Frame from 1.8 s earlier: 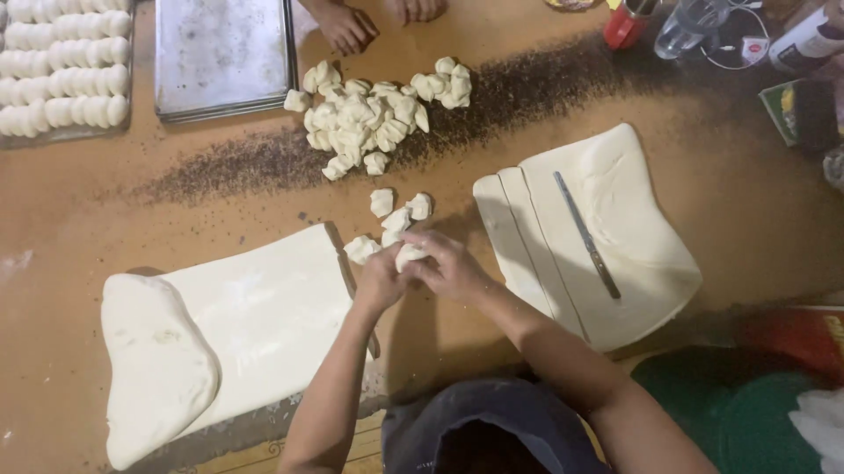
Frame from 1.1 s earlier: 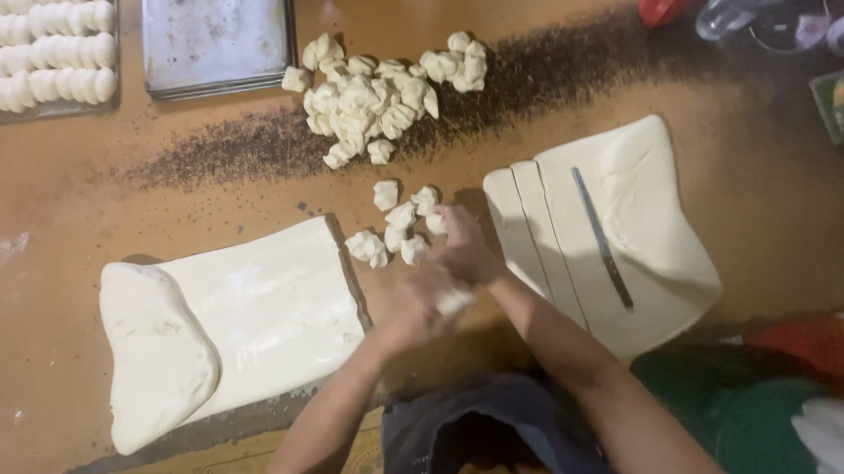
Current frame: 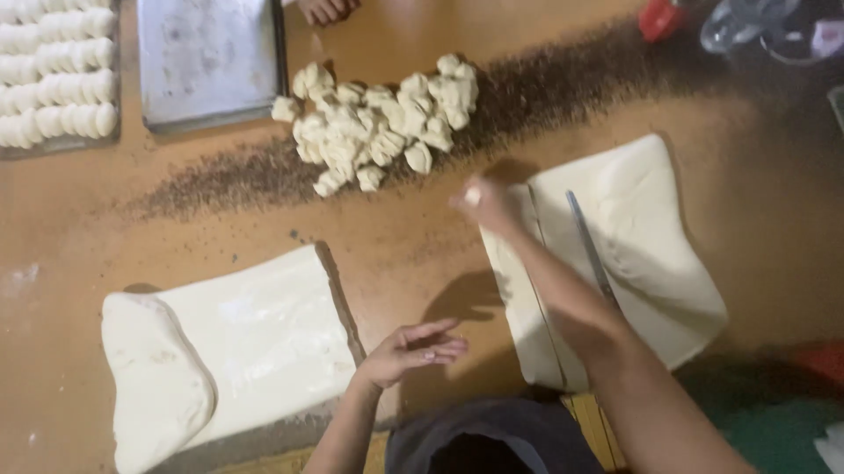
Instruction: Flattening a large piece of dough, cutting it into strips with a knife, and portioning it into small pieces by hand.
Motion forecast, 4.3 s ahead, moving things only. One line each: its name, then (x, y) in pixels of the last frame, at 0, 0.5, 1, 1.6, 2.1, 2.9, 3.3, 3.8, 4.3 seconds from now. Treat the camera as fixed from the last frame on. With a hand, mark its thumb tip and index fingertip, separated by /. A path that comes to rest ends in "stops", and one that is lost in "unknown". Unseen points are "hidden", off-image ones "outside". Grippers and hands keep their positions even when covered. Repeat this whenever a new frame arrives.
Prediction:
long dough strip: (510, 283) (455, 318) (458, 370) (408, 329) (413, 353) (394, 344) (400, 347) (394, 334) (385, 318)
left hand: (441, 357)/(457, 321) (516, 342)/(493, 303) (457, 444)/(464, 386) (424, 349)/(411, 306) (476, 409)/(473, 413) (422, 366)/(402, 298) (445, 374)/(454, 366) (423, 323)/(425, 317) (386, 333)/(370, 287)
right hand: (448, 206)/(463, 195) (455, 375)/(475, 351) (435, 435)/(462, 447) (401, 405)/(386, 355) (437, 314)/(453, 291) (405, 366)/(406, 341) (429, 305)/(442, 295) (391, 332)/(395, 311) (388, 337)/(378, 331)

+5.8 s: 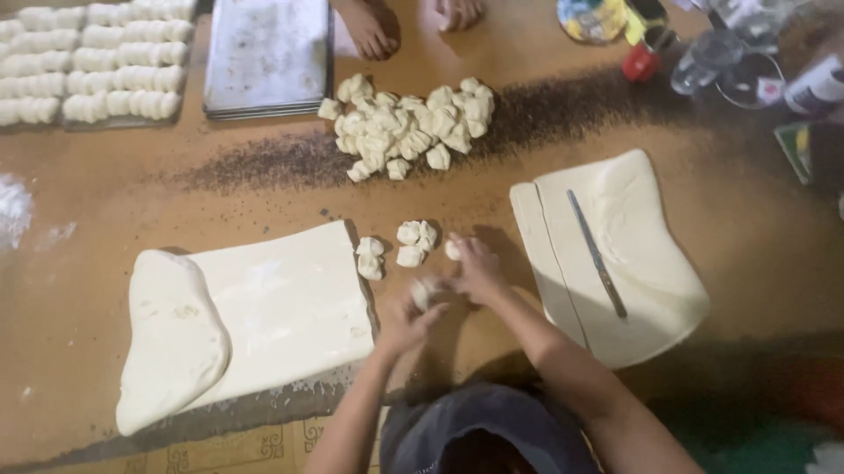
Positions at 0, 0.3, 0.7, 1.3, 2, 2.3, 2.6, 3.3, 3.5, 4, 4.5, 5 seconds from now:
long dough strip: (423, 295) (416, 264) (438, 272) (434, 307) (427, 269) (436, 300) (435, 305) (427, 264) (436, 262) hidden hidden hidden
bunch of small dough pieces: (398, 248) (398, 248) (398, 248) (398, 248) (398, 248) (398, 248) (398, 248) (398, 248) (398, 248) (416, 239) (444, 101) (444, 101)
left hand: (450, 313)/(447, 290) (425, 270)/(422, 256) (442, 291)/(426, 291) (446, 309)/(441, 311) (435, 278)/(438, 262) (448, 304)/(450, 297) (462, 314)/(460, 307) (436, 274)/(440, 252) (438, 282)/(425, 292) (394, 260)/(387, 247) (398, 198)/(385, 180) (480, 185)/(486, 206)
right hand: (440, 285)/(448, 233) (415, 270)/(411, 254) (426, 267)/(445, 263) (435, 263)/(450, 260) (414, 282)/(418, 256) (435, 263)/(445, 247) (454, 249)/(467, 250) (416, 274)/(415, 249) (420, 258)/(430, 258) (424, 272)/(438, 213) (447, 159)/(483, 109) (469, 225)/(477, 196)

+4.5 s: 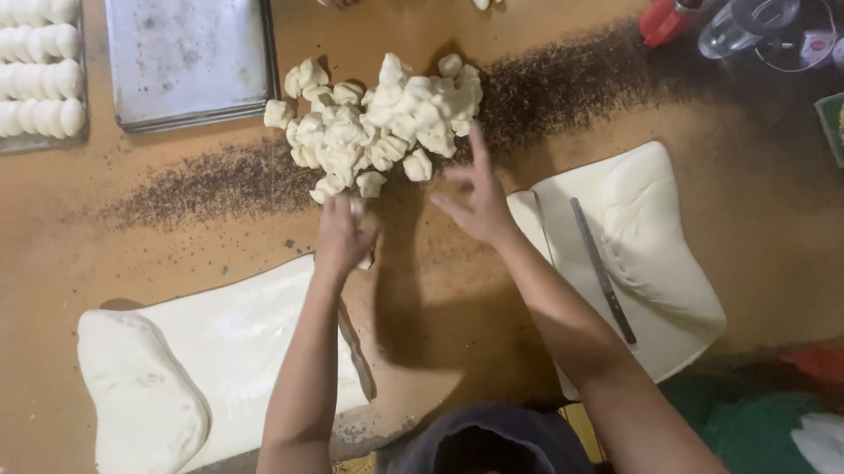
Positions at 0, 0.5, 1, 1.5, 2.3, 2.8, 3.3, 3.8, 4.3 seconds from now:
long dough strip: (539, 250) (539, 250) (555, 321) (570, 365) (451, 349) (426, 359) (423, 348) (423, 346) (427, 335)
left hand: (373, 227)/(355, 208) (471, 241)/(479, 243) (540, 378)/(512, 334) (489, 405)/(501, 383) (483, 335)/(480, 316) (510, 386)/(493, 354) (491, 359)/(480, 371) (487, 342)/(473, 330) (446, 358)/(430, 303)
right hand: (429, 192)/(470, 125) (460, 268)/(468, 231) (515, 301)/(521, 290) (692, 421)/(740, 453) (509, 395)/(509, 361) (483, 330)/(490, 283) (476, 331)/(497, 329) (468, 378)/(465, 348) (450, 377)/(449, 370)

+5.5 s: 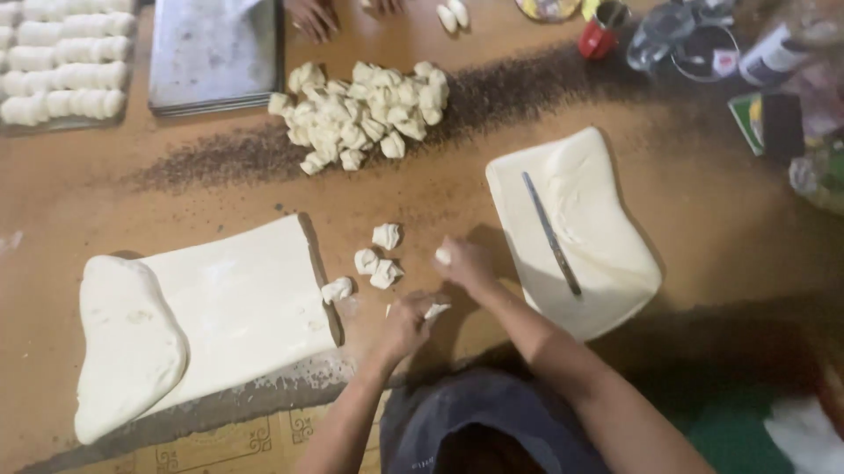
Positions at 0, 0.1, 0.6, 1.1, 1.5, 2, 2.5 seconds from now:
long dough strip: (427, 311) (410, 289) (418, 274) (423, 283) (465, 279) (434, 266) hidden
left hand: (443, 314)/(452, 305) (424, 301)/(426, 286) (417, 281)/(429, 257) (428, 298)/(416, 236) (472, 299)/(466, 307) (435, 282)/(430, 269) (361, 306)/(330, 276)
right hand: (433, 264)/(446, 251) (429, 281)/(436, 235) (407, 279)/(404, 254) (438, 274)/(431, 239) (460, 271)/(471, 270) (430, 273)/(428, 258) (434, 258)/(430, 213)

